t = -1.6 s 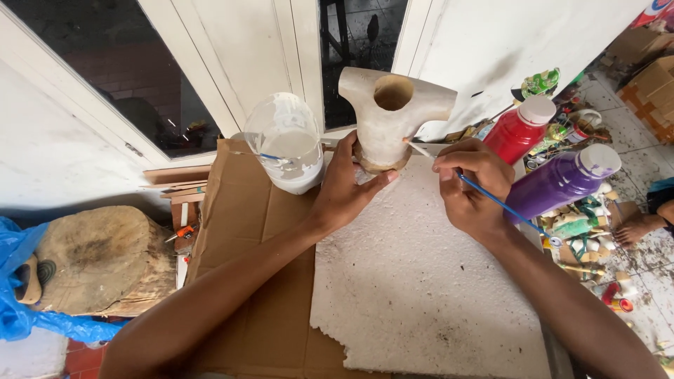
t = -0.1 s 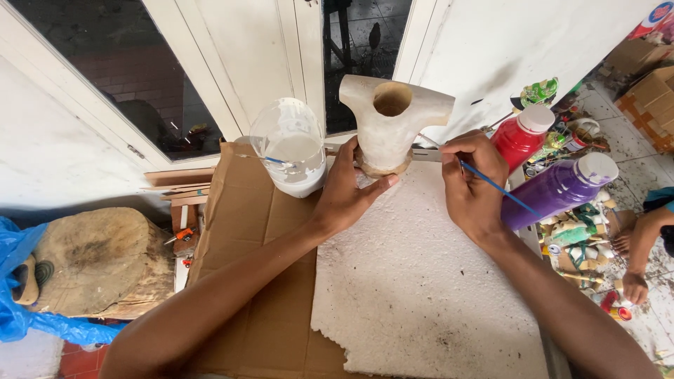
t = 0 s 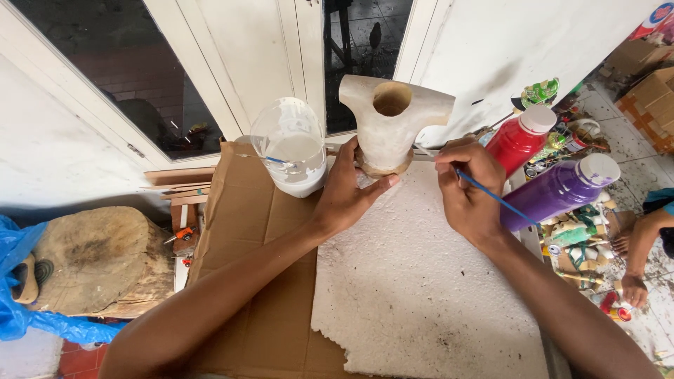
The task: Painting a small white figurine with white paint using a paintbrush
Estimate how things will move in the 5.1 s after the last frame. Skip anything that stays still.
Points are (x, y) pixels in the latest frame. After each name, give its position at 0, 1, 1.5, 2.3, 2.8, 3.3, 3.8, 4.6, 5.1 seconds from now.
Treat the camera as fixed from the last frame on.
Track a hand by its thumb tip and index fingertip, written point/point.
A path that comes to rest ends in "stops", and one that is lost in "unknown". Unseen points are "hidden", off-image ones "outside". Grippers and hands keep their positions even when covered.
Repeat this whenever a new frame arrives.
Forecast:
blue-handled paintbrush: (474, 183) (477, 182) (468, 188) (466, 197) (479, 185) (468, 192) (490, 175) (491, 177) (498, 175)
right hand: (443, 157)/(438, 161) (448, 154)/(444, 158) (438, 167)/(433, 171) (434, 173)/(426, 176) (452, 158)/(447, 158) (439, 168)/(434, 168) (466, 146)/(463, 146) (470, 149)/(465, 148) (482, 149)/(478, 148)

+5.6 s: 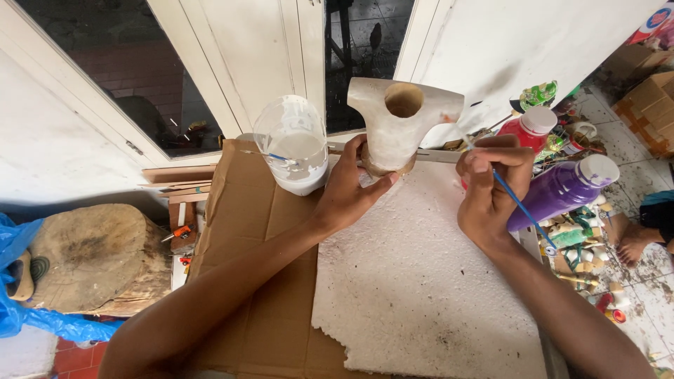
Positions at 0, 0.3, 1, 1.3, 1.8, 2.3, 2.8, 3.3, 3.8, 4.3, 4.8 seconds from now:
blue-handled paintbrush: (501, 181) (501, 179) (495, 171) (480, 190) (492, 185) (498, 177) (501, 178) (495, 176) (503, 175) (503, 177) (492, 176)
right hand: (484, 153)/(481, 154) (483, 156)/(478, 155) (471, 144)/(467, 147) (450, 165)/(446, 167) (465, 161)/(461, 163) (480, 153)/(478, 155) (482, 149)/(478, 149) (476, 150)/(473, 151) (485, 148)/(481, 145) (488, 151)/(482, 151) (478, 154)/(474, 154)

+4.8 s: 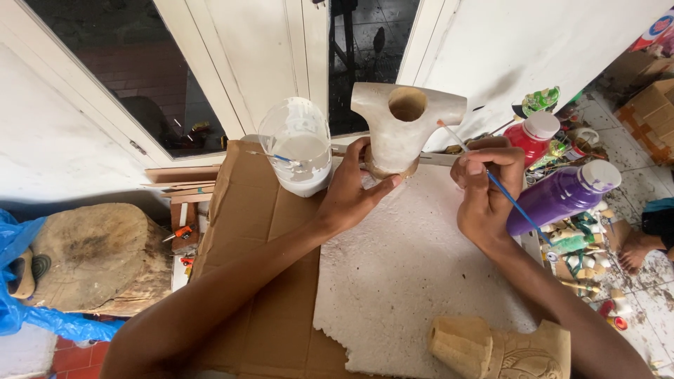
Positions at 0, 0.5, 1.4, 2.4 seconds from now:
blue-handled paintbrush: (493, 179) (506, 178) (510, 183) (505, 180)
right hand: (479, 157)/(475, 157) (492, 152)/(488, 152) (492, 155)/(487, 158) (486, 152)/(480, 156)

